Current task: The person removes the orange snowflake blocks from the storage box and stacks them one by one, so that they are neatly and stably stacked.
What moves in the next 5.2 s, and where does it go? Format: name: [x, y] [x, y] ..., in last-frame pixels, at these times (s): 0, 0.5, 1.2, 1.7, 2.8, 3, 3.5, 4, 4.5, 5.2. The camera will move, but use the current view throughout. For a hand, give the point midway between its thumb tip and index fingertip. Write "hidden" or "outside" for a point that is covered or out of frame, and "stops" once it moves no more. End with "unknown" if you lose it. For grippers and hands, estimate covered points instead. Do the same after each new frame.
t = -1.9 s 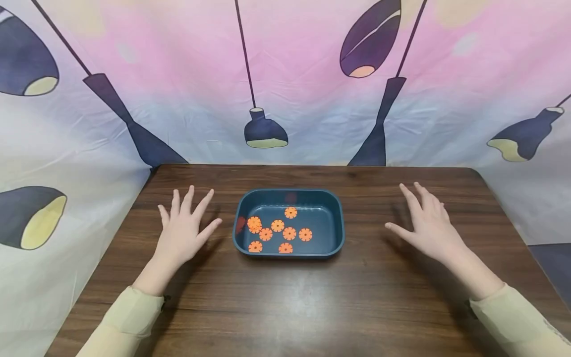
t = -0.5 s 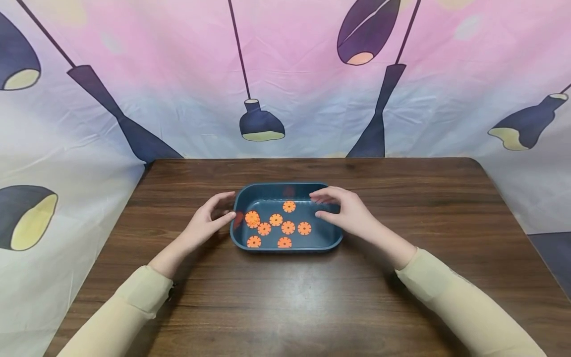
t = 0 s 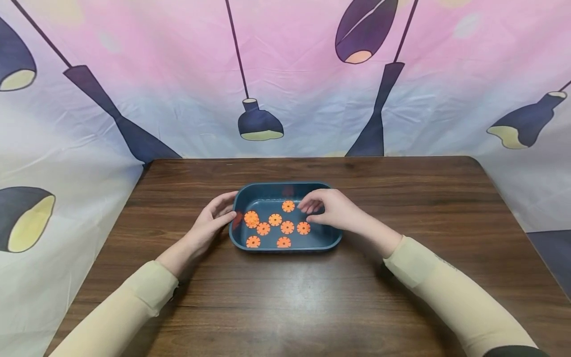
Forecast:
orange snowflake block: [303, 228] [303, 228] [303, 228] [304, 230] [321, 209] [330, 205] [351, 205] [355, 218] stops
right hand: [296, 214] [293, 224] [292, 230] [293, 229] [314, 204] [325, 200] [347, 203] [350, 215] stops

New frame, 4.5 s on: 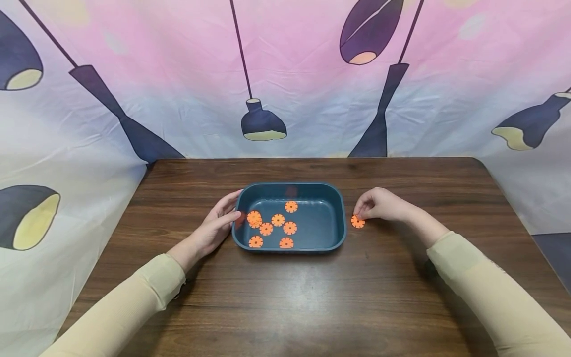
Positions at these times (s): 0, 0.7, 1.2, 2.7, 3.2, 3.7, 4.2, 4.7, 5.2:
orange snowflake block: [291, 207] [291, 207] [291, 207] [291, 207] [291, 207] [290, 206] [293, 211] [293, 214] [294, 219]
right hand: [351, 218] [350, 216] [342, 201] [287, 209] [281, 210] [280, 208] [280, 211] [280, 215] [281, 223]

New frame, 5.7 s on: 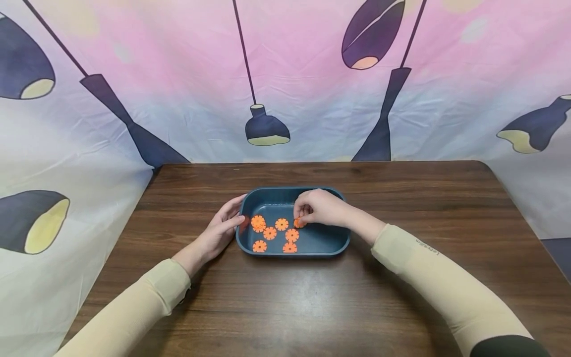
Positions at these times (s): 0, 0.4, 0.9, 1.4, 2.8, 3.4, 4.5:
orange snowflake block: [300, 222] [312, 210] [342, 204] [363, 215] [362, 227] stops
right hand: [290, 221] [304, 208] [337, 201] [358, 212] [356, 222] [356, 220] [323, 205]

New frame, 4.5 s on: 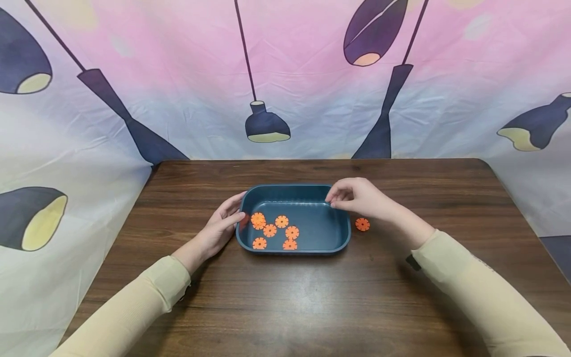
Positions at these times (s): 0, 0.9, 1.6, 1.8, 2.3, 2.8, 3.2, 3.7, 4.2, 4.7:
orange snowflake block: [292, 233] [292, 233] [291, 233] [291, 232] [292, 233] [296, 224] [311, 212] [339, 206] [363, 210] [365, 220]
right hand: [324, 203] [288, 220] [285, 230] [284, 232] [285, 231] [290, 221] [307, 208] [336, 202] [359, 206] [361, 216]

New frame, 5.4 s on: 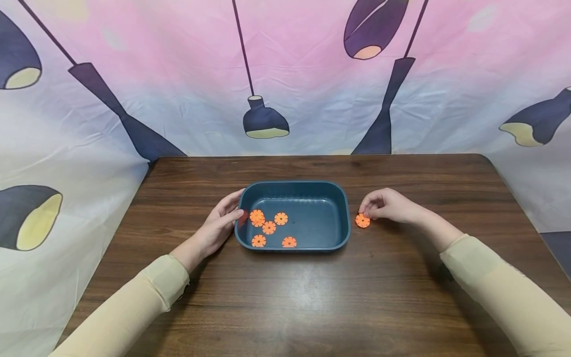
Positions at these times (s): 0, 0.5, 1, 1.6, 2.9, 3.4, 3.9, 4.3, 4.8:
orange snowflake block: [289, 242] [289, 242] [289, 242] [289, 242] [289, 242] [289, 242] [292, 234] [304, 216] [336, 204]
right hand: [357, 215] [356, 215] [353, 207] [318, 203] [282, 239] [282, 243] [285, 230] [298, 214] [331, 199]

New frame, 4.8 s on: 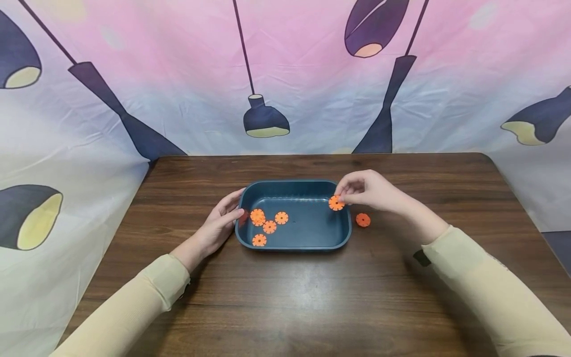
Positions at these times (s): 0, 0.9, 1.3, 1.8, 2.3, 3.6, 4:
orange snowflake block: [336, 203] [365, 213] [363, 217] stops
right hand: [332, 198] [360, 208] [358, 212] [358, 213] [358, 213] [309, 197] [292, 206]

